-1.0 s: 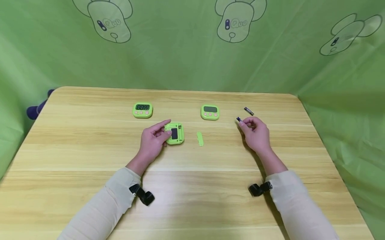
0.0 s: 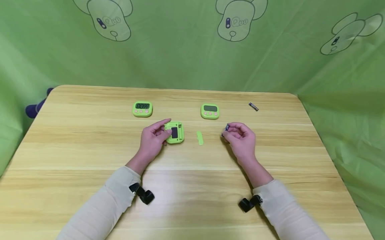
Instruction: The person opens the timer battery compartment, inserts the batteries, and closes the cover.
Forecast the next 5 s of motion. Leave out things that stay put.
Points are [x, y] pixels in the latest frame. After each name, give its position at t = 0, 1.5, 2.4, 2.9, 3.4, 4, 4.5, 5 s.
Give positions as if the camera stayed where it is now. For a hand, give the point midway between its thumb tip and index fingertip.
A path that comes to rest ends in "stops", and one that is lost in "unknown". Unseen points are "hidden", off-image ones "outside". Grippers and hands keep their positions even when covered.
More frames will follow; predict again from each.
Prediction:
small black battery: [226, 130] [183, 132] stops
right hand: [235, 129] [194, 134] [191, 139] [192, 136] [192, 135] [194, 132] [209, 132] [207, 142]

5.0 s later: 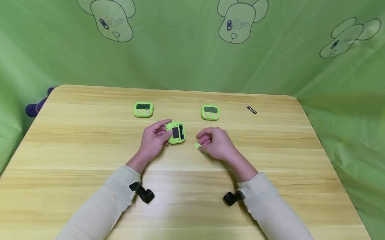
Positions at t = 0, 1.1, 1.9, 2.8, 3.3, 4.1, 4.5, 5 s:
green digital timer: [176, 133] [176, 133] [176, 135] [172, 123] [177, 116] [176, 111] stops
green battery cover: [197, 145] [185, 133] [182, 136] hidden hidden hidden hidden hidden
left hand: [182, 126] [182, 126] [183, 128] [176, 120] [178, 118] [179, 112] [179, 112] [189, 122]
right hand: [207, 143] [195, 130] [192, 133] [188, 126] [195, 115] [193, 109] [194, 110] [206, 125]

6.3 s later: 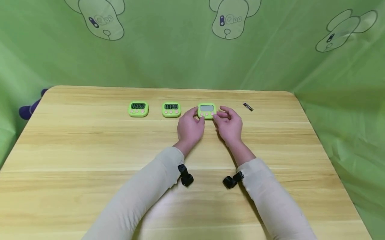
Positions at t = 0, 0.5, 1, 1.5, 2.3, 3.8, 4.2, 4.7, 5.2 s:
green digital timer: [207, 111] [207, 116] [204, 119] [205, 122] [204, 126] [201, 124] stops
green battery cover: hidden hidden hidden [212, 121] [210, 125] [219, 121] [221, 122] stops
left hand: [210, 112] [209, 113] [209, 114] [212, 118] [213, 121] [210, 119] stops
right hand: [226, 111] [223, 119] [219, 124] [219, 121] [218, 123] [227, 121] [230, 123] [250, 116] [258, 108]

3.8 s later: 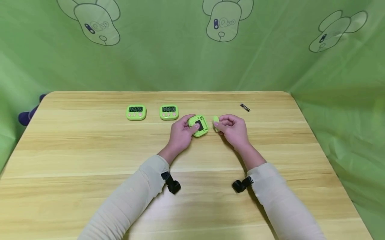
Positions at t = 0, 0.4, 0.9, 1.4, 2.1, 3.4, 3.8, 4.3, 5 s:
small black battery: [245, 107] [245, 107] [245, 107] [246, 108] [245, 106] [216, 123] [208, 125] [205, 127] [204, 123]
right hand: [224, 122] [228, 124] [247, 116] [255, 109] [254, 108] [226, 126] [221, 128] [216, 131] [215, 125]

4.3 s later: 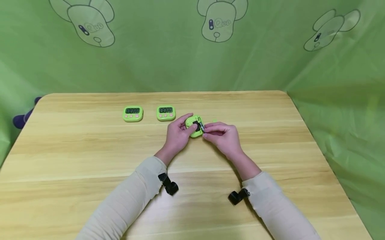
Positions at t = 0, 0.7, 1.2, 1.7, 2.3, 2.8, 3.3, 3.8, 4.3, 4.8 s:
green battery cover: hidden hidden hidden [216, 122] [214, 124] [208, 128] [202, 129] [203, 131] [200, 130] [200, 125]
right hand: [213, 132] [212, 125] [211, 124] [225, 123] [224, 124] [218, 126] [213, 127] [212, 127] [210, 127] [208, 127]

